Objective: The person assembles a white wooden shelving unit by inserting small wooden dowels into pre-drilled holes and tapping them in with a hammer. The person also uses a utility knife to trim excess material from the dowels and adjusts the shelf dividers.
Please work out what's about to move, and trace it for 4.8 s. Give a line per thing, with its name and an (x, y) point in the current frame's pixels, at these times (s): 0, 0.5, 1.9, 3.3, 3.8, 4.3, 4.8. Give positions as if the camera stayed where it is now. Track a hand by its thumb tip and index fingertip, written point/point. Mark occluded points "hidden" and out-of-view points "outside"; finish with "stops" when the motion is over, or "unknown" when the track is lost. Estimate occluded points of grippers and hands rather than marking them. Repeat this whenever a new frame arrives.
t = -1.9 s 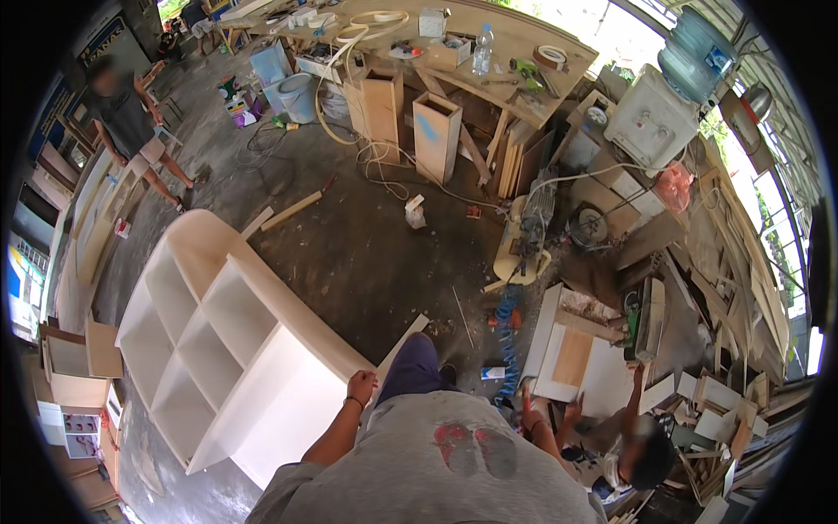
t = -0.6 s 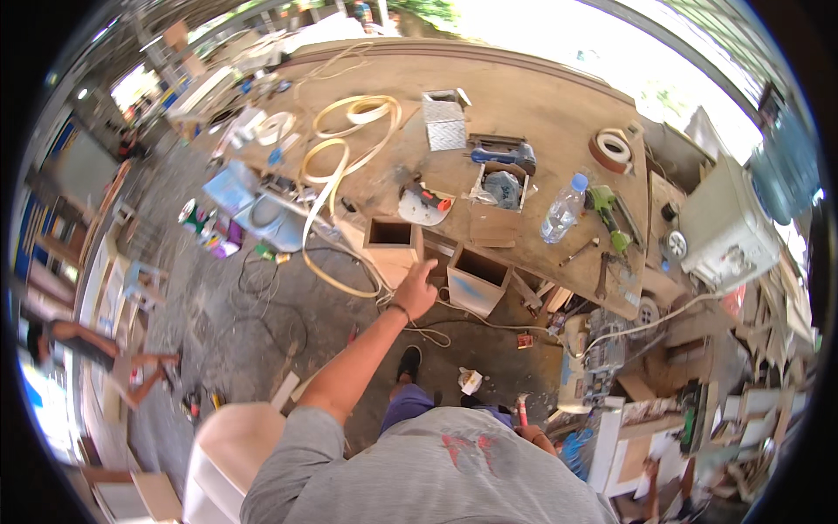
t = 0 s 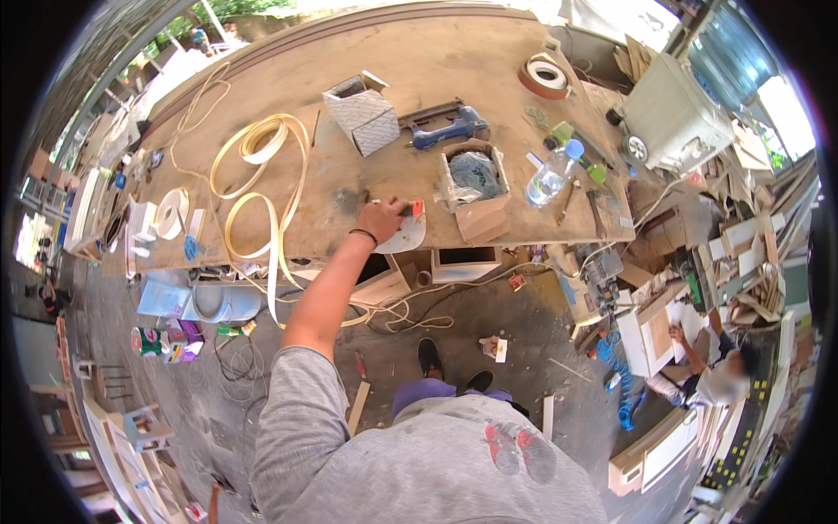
red-handled claw hammer: hidden hidden hidden hidden hidden (455, 457) (419, 464)
red and black utility knife: (409, 208) (378, 172) (378, 172) (378, 172) (378, 172) (378, 172) hidden
left hand: (396, 216)/(402, 197) (382, 220)/(393, 211) (370, 216)/(385, 213) (376, 214)/(382, 199) (371, 220)/(375, 203) (357, 184)/(355, 181) (475, 221)/(475, 224)
right hand: (507, 419)/(510, 424) (485, 435)/(487, 440) (437, 447)/(437, 455) (448, 448)/(446, 455) (447, 450)/(445, 458) (444, 456)/(439, 465) (412, 462)/(403, 463)

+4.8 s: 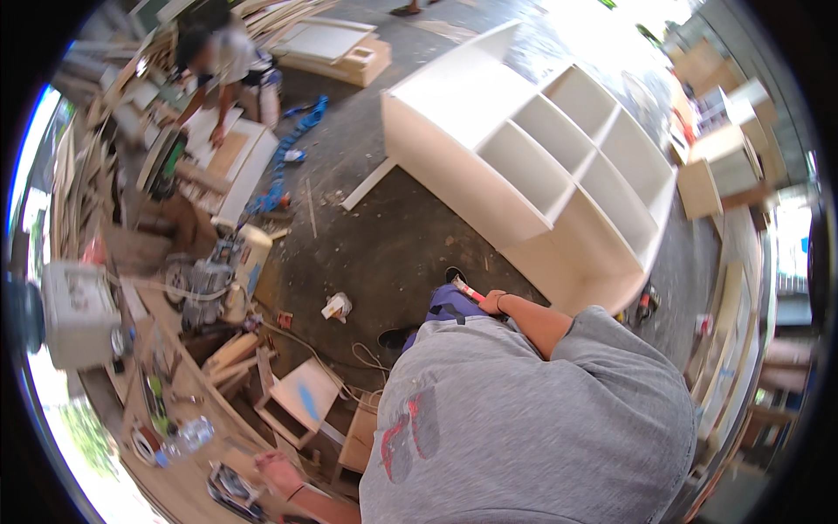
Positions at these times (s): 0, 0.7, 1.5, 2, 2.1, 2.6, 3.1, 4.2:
red-handled claw hammer: (474, 295) (554, 336) (614, 290) (608, 215) (604, 210) (598, 198) (602, 184) (613, 183)
loose steel cutter blade: hidden (401, 241) (560, 185) (567, 188) (566, 188) (566, 179) (576, 178) (591, 192)
left hand: (256, 459)/(257, 457) (407, 256)/(404, 257) (561, 193)/(559, 193) (568, 194)/(565, 194) (568, 194)/(565, 193) (566, 183)/(564, 184) (574, 182)/(575, 184) (583, 187)/(589, 190)
right hand: (476, 306)/(485, 306) (541, 344)/(542, 350) (604, 291)/(607, 295) (599, 219)/(602, 221) (594, 215)/(597, 217) (588, 203)/(591, 206) (589, 190)/(593, 191) (597, 188)/(603, 188)

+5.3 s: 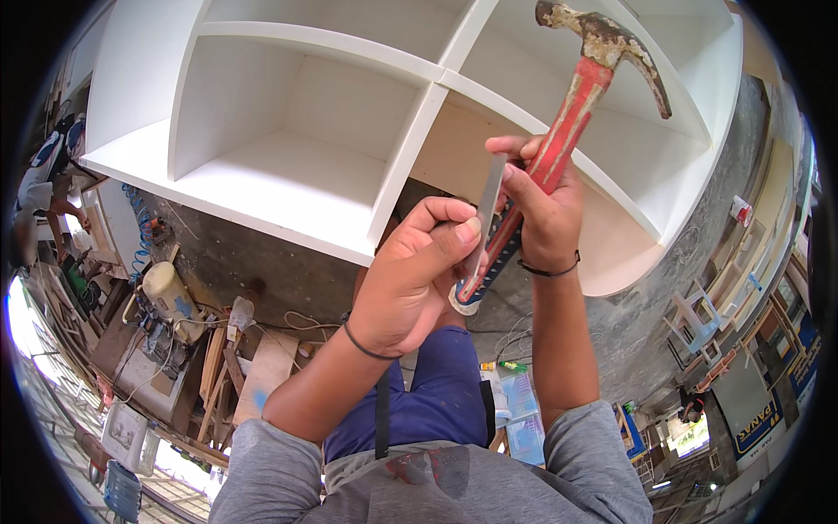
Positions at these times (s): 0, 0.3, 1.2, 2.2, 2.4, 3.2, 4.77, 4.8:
red-handled claw hammer: (560, 141) (556, 149) (563, 160) (552, 171) (562, 171) (524, 149) (477, 43) (477, 43)
loose steel cutter blade: (487, 210) (465, 190) (464, 186) (476, 200) (465, 201) (439, 198) (443, 79) (442, 79)
left hand: (464, 227)/(468, 206) (464, 226)/(445, 199) (463, 223)/(445, 191) (455, 226)/(457, 201) (446, 221)/(448, 199) (421, 205)/(424, 192) (434, 96)/(434, 84) (435, 97)/(435, 85)
right hand: (501, 168)/(525, 151) (500, 172)/(522, 156) (508, 193)/(529, 179) (487, 217)/(515, 193) (487, 220)/(519, 191) (465, 211)/(483, 190) (457, 65)/(457, 53) (457, 64)/(457, 52)

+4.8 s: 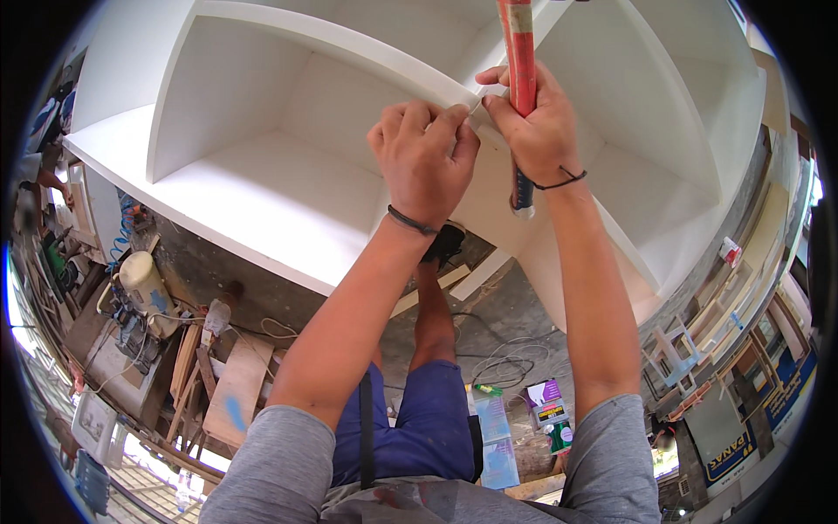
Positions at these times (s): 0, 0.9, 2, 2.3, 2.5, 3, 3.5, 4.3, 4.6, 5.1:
red-handled claw hammer: (521, 72) (583, 118) stops
left hand: (462, 126)/(465, 113) (450, 136)/(452, 126) (451, 134)/(452, 128) (449, 132)/(450, 124) (449, 134)/(451, 125) stops
right hand: (494, 93)/(496, 78) (543, 133)/(552, 132) (546, 125)/(554, 127) stops

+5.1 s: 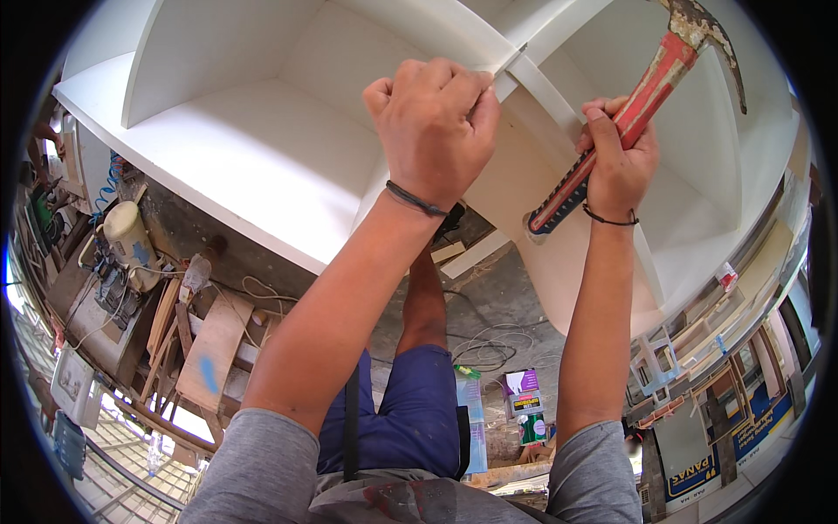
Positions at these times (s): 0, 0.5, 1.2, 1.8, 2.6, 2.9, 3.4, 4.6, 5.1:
red-handled claw hammer: (639, 111) (640, 108) (641, 109) (643, 107) (626, 172) (595, 185) (593, 186) (597, 187) (586, 194)
right hand: (592, 106)/(602, 110) (591, 107)/(603, 110) (593, 108)/(604, 110) (594, 108)/(605, 109) (615, 216)/(591, 203) (581, 230)/(567, 209) (580, 233)/(566, 216) (586, 230)/(571, 222) (576, 236)/(561, 226)

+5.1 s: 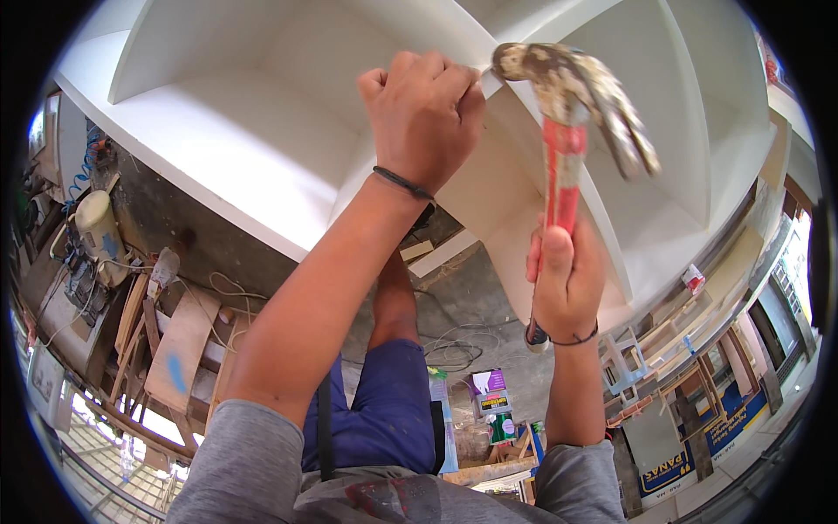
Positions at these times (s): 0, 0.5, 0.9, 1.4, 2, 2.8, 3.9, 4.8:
red-handled claw hammer: (562, 186) (599, 213) (555, 96) (547, 96) (524, 165) (624, 183) (690, 14) outside
loose steel cutter blade: (484, 72) (473, 65) (379, 63) (385, 67) (385, 71) (474, 1) outside outside
left hand: (469, 87)/(471, 89) (466, 79)/(466, 81) (387, 82)/(379, 89) (392, 85)/(386, 88) (392, 90)/(379, 88) (484, 21)/(467, 22) outside outside
right hand: (552, 223)/(536, 216) (563, 250)/(558, 240) (526, 112)/(529, 73) (515, 108)/(515, 106) (520, 173)/(518, 190) (613, 172)/(604, 171) outside/(672, 3) outside

